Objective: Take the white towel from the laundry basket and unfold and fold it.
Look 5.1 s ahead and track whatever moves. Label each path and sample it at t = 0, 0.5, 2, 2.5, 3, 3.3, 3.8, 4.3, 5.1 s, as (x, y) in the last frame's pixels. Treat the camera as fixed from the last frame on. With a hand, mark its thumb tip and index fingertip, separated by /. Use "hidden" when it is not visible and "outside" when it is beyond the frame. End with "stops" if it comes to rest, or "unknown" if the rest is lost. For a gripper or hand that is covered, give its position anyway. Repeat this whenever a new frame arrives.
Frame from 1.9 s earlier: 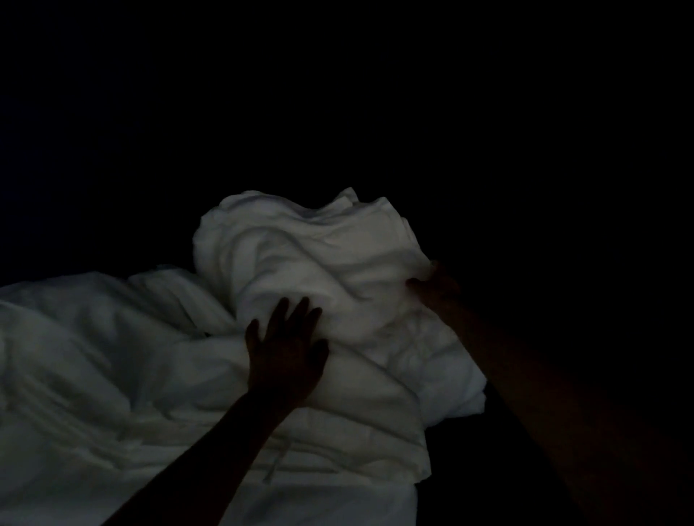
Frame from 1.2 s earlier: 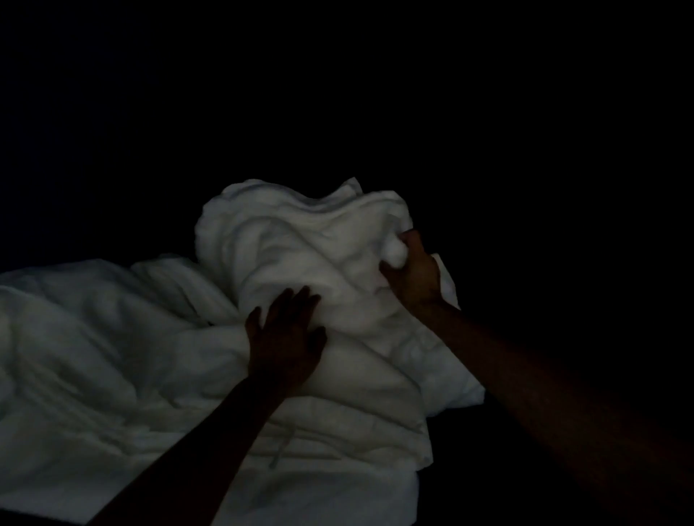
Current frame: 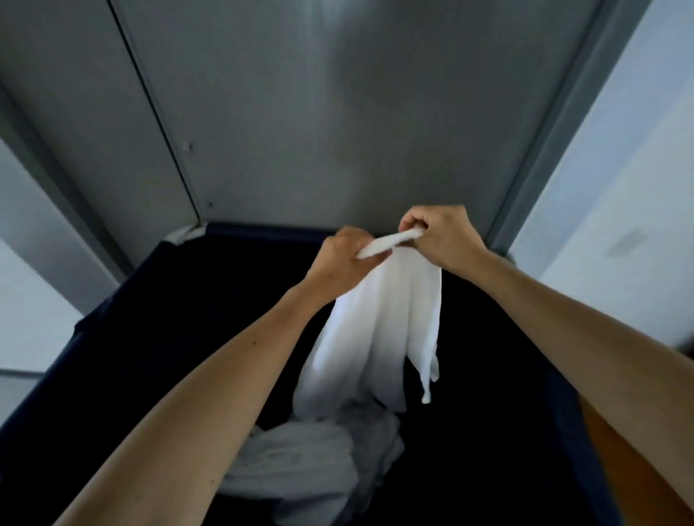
white towel: (374, 331) (503, 388) (347, 417) (350, 401) (348, 352) (336, 333) (326, 373) (315, 349) (312, 387)
left hand: (385, 253)/(374, 268) (511, 220)/(485, 248) (367, 362)/(366, 347) (314, 297)/(277, 257) (287, 241)/(290, 258) (251, 220)/(244, 238) (315, 286)/(305, 257) (185, 254)/(171, 285) (320, 304)/(312, 301)
right hand: (401, 239)/(402, 236) (546, 256)/(530, 249) unknown

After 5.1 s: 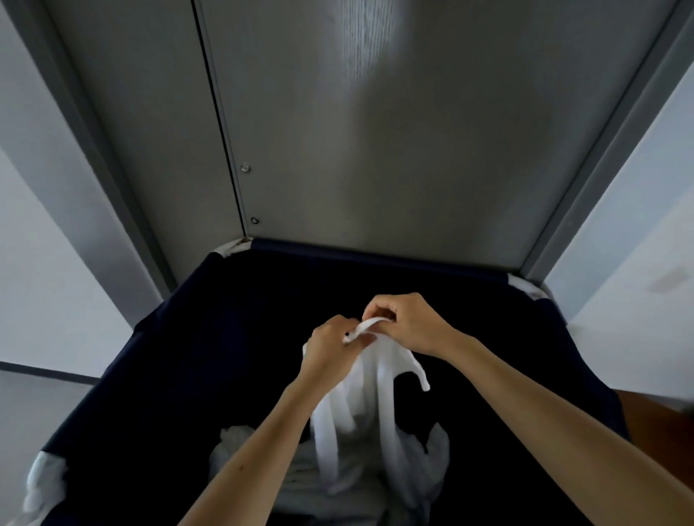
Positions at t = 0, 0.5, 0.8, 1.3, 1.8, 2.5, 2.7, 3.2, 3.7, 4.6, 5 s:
white towel: (367, 407) (364, 410) (363, 426) (388, 466) (380, 455) (404, 310) (399, 297) (358, 266) (371, 291) (434, 48) (494, 164)
left hand: (374, 330)/(365, 327) (327, 337)/(312, 335) (341, 346)/(340, 349) (398, 407)/(383, 380) (380, 381)/(370, 386) (374, 175)/(374, 172) (358, 139)/(363, 137) (249, 111)/(255, 107) (260, 176)/(257, 185) outside outside
right hand: (363, 323)/(362, 324) (420, 334)/(415, 353) (382, 346)/(375, 358) (380, 382)/(364, 397) (377, 369)/(379, 369) (380, 231)/(395, 242) (405, 242)/(414, 245) (465, 220)/(473, 220) (475, 172)/(475, 183) outside outside

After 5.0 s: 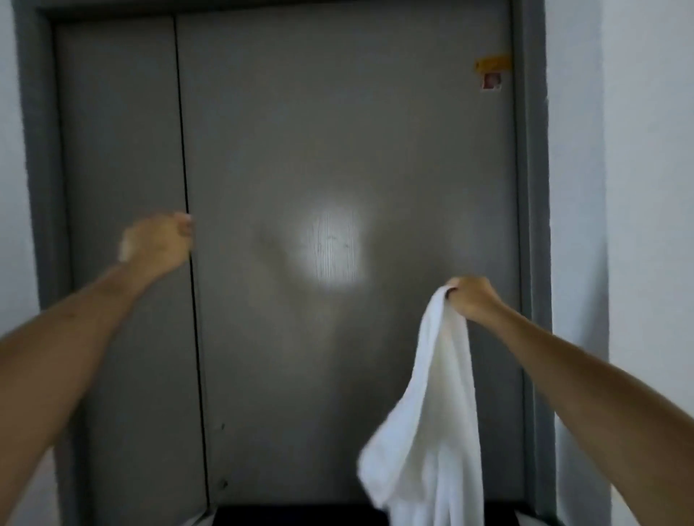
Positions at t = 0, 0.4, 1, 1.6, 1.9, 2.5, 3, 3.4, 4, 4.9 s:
white towel: (434, 434) outside outside outside outside outside outside outside outside outside
left hand: (181, 230)/(182, 223) (360, 407)/(346, 395) (364, 439)/(361, 432) (310, 406)/(308, 424) (324, 522)/(299, 511) (331, 426)/(336, 441) (307, 420)/(280, 452) (291, 446)/(277, 482) (330, 509)/(340, 502) (241, 520)/(243, 517)
right hand: (455, 291)/(449, 297) (377, 351)/(386, 364) (377, 381)/(389, 384) (402, 391)/(419, 393) (394, 451)/(392, 429) outside (424, 461)/(427, 484) (407, 487)/(426, 511) outside/(359, 515) outside

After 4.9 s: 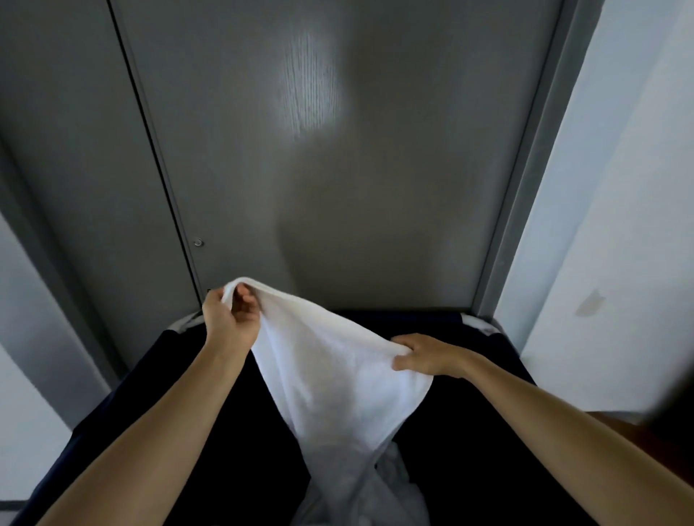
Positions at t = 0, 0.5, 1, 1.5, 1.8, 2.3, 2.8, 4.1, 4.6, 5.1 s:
white towel: (336, 390) (346, 422) (342, 421) (337, 399) (339, 384) (375, 401) (341, 409) (346, 408) (355, 366) (346, 387)
left hand: (234, 290)/(234, 285) (367, 347)/(360, 326) (338, 295)/(345, 291) (313, 261)/(323, 264) (329, 290)/(319, 294) (322, 338)/(309, 344) (324, 300)/(316, 294) (353, 296)/(340, 311) (269, 246)/(266, 267) (249, 315)/(242, 325)
right hand: (393, 366)/(387, 363) (346, 341)/(347, 330) (345, 347)/(350, 338) (363, 348)/(360, 335) (388, 334)/(377, 331) (391, 322)/(379, 323) (370, 339)/(386, 346) (375, 294)/(362, 303) (412, 313)/(418, 318) (448, 321)/(445, 329)

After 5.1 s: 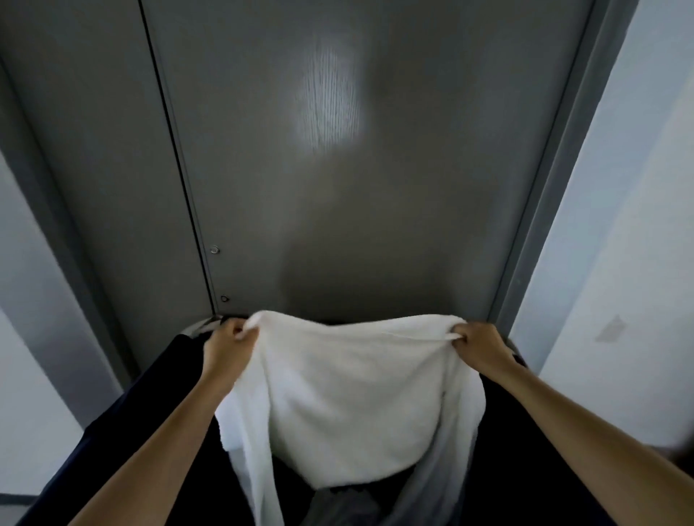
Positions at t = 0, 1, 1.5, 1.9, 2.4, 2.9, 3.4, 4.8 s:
white towel: (352, 401) (346, 413) (355, 454) (360, 449) (360, 451) (351, 414) (352, 426) (347, 438)
left hand: (259, 323)/(251, 334) (302, 293)/(298, 318) (371, 356)/(362, 322) (328, 307)/(331, 318) (379, 347)/(378, 353) (312, 296)/(312, 301) (331, 297)/(342, 306) (347, 330)/(347, 335)
right hand: (459, 339)/(457, 347) (420, 338)/(427, 354) (374, 353)/(369, 365) (351, 350)/(361, 355) (358, 331)/(367, 344) (412, 341)/(407, 343) (354, 348)/(364, 352) (382, 358)/(386, 372)

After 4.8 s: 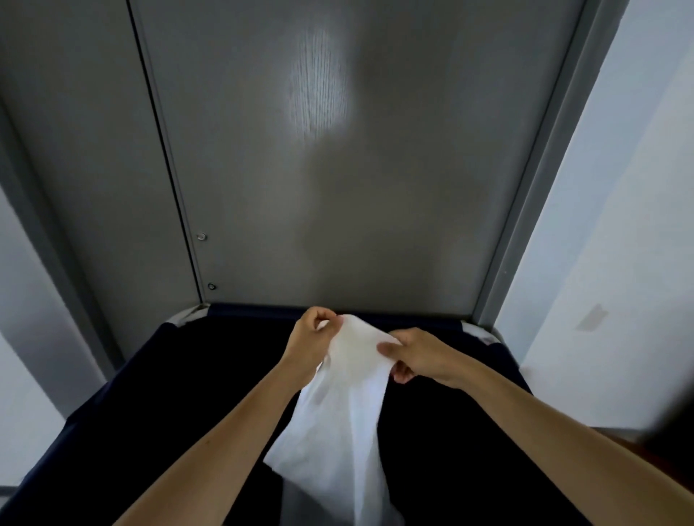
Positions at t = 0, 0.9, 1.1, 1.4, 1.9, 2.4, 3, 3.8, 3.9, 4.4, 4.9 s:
white towel: (338, 423) (341, 440) (345, 437) (343, 432) (342, 429) (338, 414) (360, 372) (381, 397) (375, 408) (364, 393) (358, 379)
left hand: (339, 316)/(339, 322) (352, 324)/(353, 339) (351, 325)/(357, 329) (342, 313)/(347, 317) (346, 308)/(356, 314) (345, 295)/(356, 298) (329, 239)/(334, 243) (358, 310)/(343, 310) (369, 330)/(347, 320) (348, 266)/(358, 269) (286, 249)/(290, 253)
right hand: (374, 344)/(378, 358) (351, 353)/(350, 343) (347, 330)/(352, 327) (340, 317)/(350, 323) (348, 314)/(356, 320) (345, 313)/(358, 321) (355, 295)/(358, 291) (400, 316)/(399, 308) (400, 328)/(400, 319) (379, 314)/(387, 302) (402, 329)/(416, 329)

